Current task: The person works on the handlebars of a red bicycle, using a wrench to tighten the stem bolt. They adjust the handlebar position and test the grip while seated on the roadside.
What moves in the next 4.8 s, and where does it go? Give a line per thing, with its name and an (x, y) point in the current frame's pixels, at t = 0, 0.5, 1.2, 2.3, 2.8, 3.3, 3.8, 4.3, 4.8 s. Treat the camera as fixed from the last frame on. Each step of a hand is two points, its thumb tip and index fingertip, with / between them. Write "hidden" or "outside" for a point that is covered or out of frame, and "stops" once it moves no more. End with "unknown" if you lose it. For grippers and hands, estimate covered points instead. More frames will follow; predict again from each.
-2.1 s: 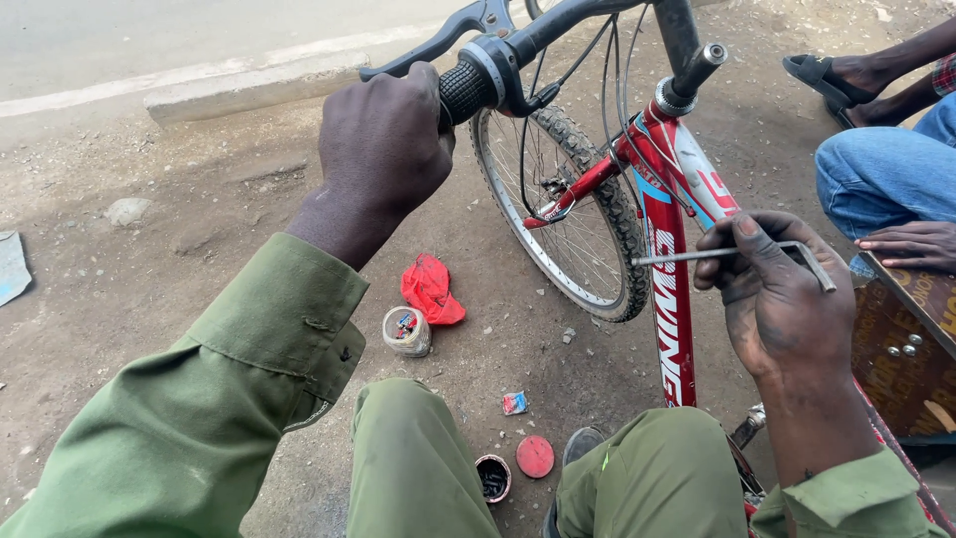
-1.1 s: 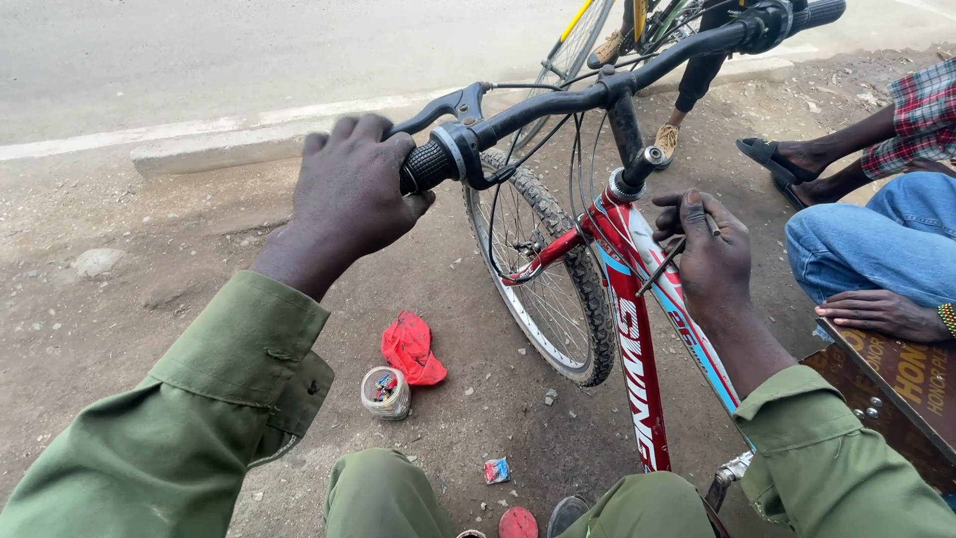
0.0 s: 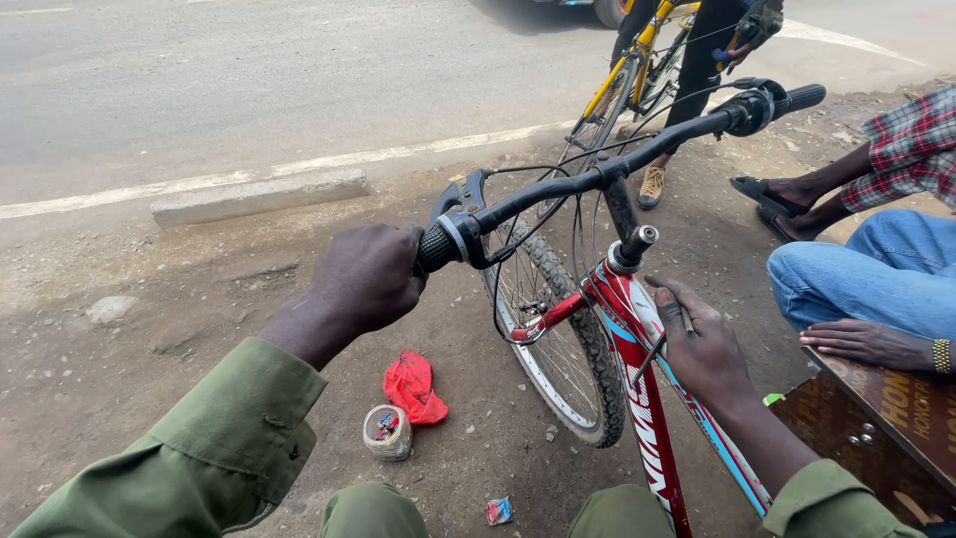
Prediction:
red mountain bicycle: (609, 285) (687, 313) (697, 324) (647, 326) stops
L-shaped metal hex wrench: (662, 338) (761, 289) (744, 302) (698, 319) (695, 312) (695, 319) (703, 273) (644, 133) (579, 153)
left hand: (409, 277)/(407, 259) (501, 251)/(484, 217) (649, 400)/(651, 380) (610, 292)/(613, 294) (579, 286)/(587, 281) (603, 300)/(590, 310) (669, 371)/(623, 319) (665, 369)/(628, 319) (618, 317)/(608, 307)
right hand: (665, 291)/(648, 277) (770, 216)/(729, 218) (749, 222)/(717, 226) (710, 235)/(664, 241) (710, 239)/(661, 241) (709, 241)/(661, 243) (674, 242)/(681, 240) (605, 114)/(634, 145) (581, 159)/(591, 164)

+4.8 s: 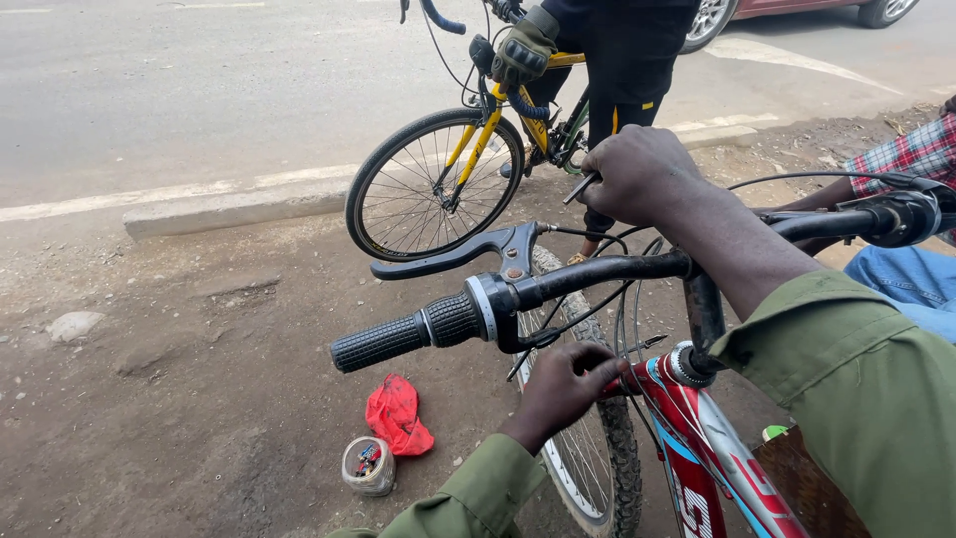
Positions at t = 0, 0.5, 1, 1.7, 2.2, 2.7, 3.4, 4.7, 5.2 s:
L-shaped metal hex wrench: (587, 182) (580, 183) (582, 181) (827, 359) (774, 410) (795, 372) (714, 414) hidden hidden
left hand: (629, 367)/(616, 352) (643, 302)/(636, 245) (623, 266)/(634, 248) (620, 272)/(633, 250) (691, 377)/(681, 324) (711, 378)/(692, 329) (550, 419)/(552, 404) (563, 366)/(558, 355) (584, 362)/(576, 353)
right hand: (588, 189)/(599, 195) (586, 186)/(588, 185) (587, 186)/(586, 195) (887, 252)/(785, 291) (770, 313)/(730, 305) (772, 360)/(748, 315) (698, 362)/(711, 344) (696, 393)/(730, 356) (696, 393)/(735, 362)

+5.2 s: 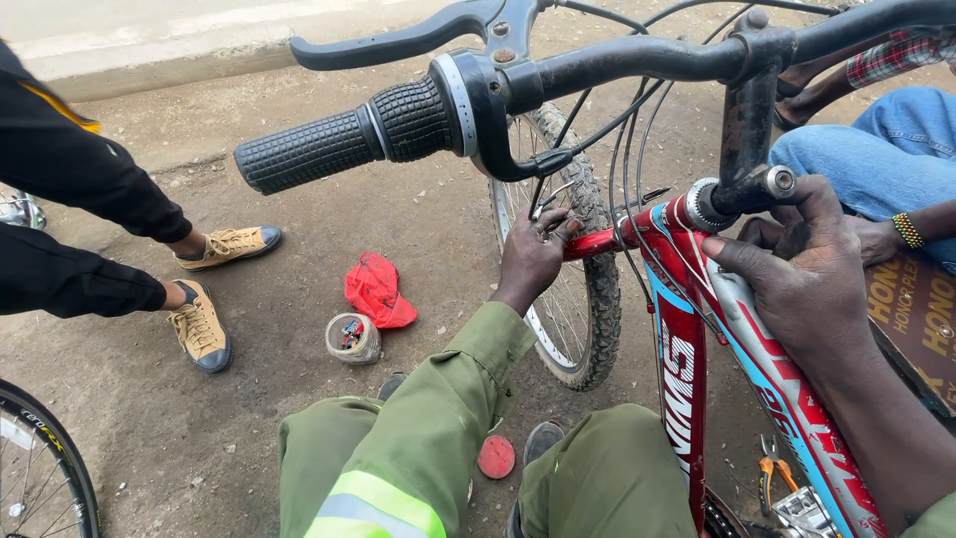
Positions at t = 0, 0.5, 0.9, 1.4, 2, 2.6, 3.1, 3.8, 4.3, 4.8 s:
left hand: (577, 222)/(567, 214) (511, 234)/(502, 217) (533, 190)/(543, 189) (558, 197)/(550, 185) (566, 192)/(580, 185) (595, 187)/(587, 155) (580, 195)/(575, 168) (589, 206)/(590, 180) (545, 235)/(543, 230) (565, 229)/(567, 221)
right hand: (711, 245)/(764, 206) (705, 241)/(753, 203) (706, 240)/(751, 196) (702, 240)/(744, 200) (718, 224)/(741, 190) (615, 198)/(599, 169) (609, 178)/(614, 161) (614, 194)/(619, 151) (612, 188)/(613, 159) (607, 185)/(609, 157)

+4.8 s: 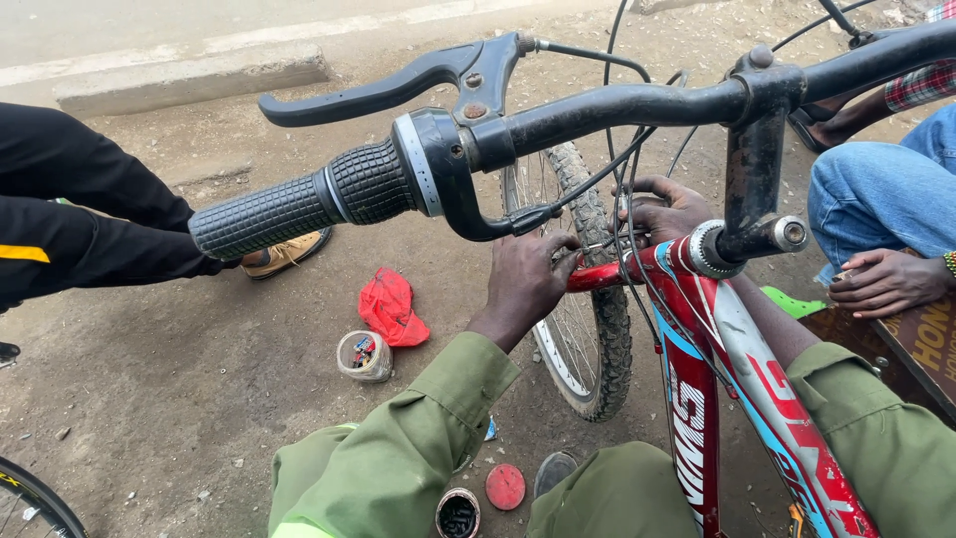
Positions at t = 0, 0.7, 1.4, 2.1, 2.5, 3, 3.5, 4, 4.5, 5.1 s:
left hand: (573, 262)/(575, 254) (592, 253)/(589, 246) (589, 238)/(587, 230) (590, 242)/(589, 239) (591, 243)/(593, 242) (630, 238)/(627, 228) (635, 244)/(628, 240) (640, 240)/(633, 236) (638, 243)/(633, 236) (645, 235)/(639, 234)
right hand: (618, 218)/(621, 188) (638, 212)/(631, 184) (650, 245)/(633, 231) (667, 219)/(669, 206) (675, 210)/(667, 225) (658, 226)/(658, 229) (656, 227)/(653, 224) (645, 211)/(645, 239) (653, 208)/(654, 196) (628, 222)/(629, 211)

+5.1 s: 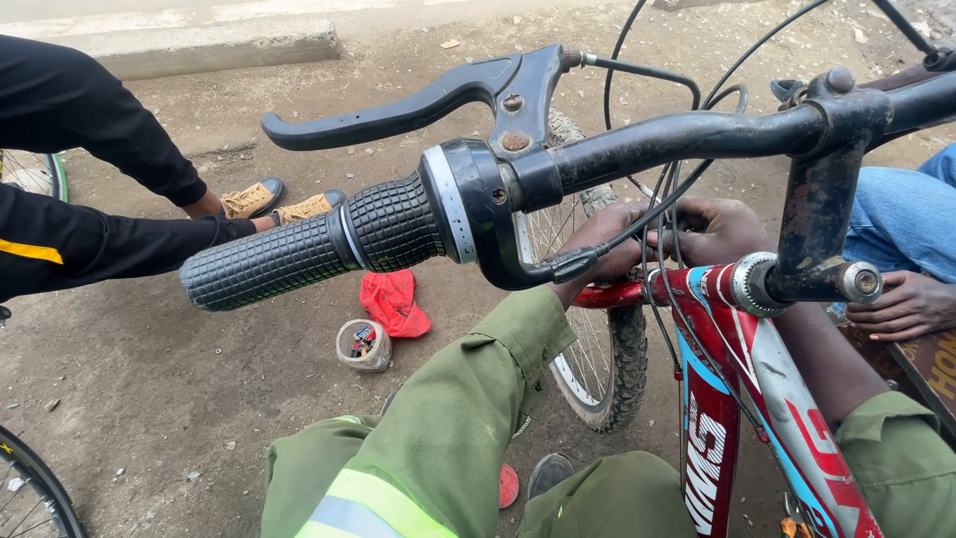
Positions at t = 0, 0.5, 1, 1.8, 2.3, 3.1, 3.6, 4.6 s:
red mountain bicycle: (710, 293) (715, 291) (712, 293) (707, 296) (700, 299) (701, 297) (708, 301) (724, 333)
left hand: (669, 247)/(663, 245) (671, 244)/(660, 247) (665, 242)/(657, 235) (647, 251)/(657, 242) (637, 250)/(640, 258) (562, 292)/(578, 258) (554, 273)/(548, 250) (335, 214)/(300, 124)
right hand: (652, 232)/(654, 219) (673, 210)/(682, 214) (683, 209)/(687, 214) (669, 227)/(672, 224) (669, 229)/(672, 226) (686, 205)/(676, 213) (724, 193)/(685, 232) (774, 189)/(744, 189)

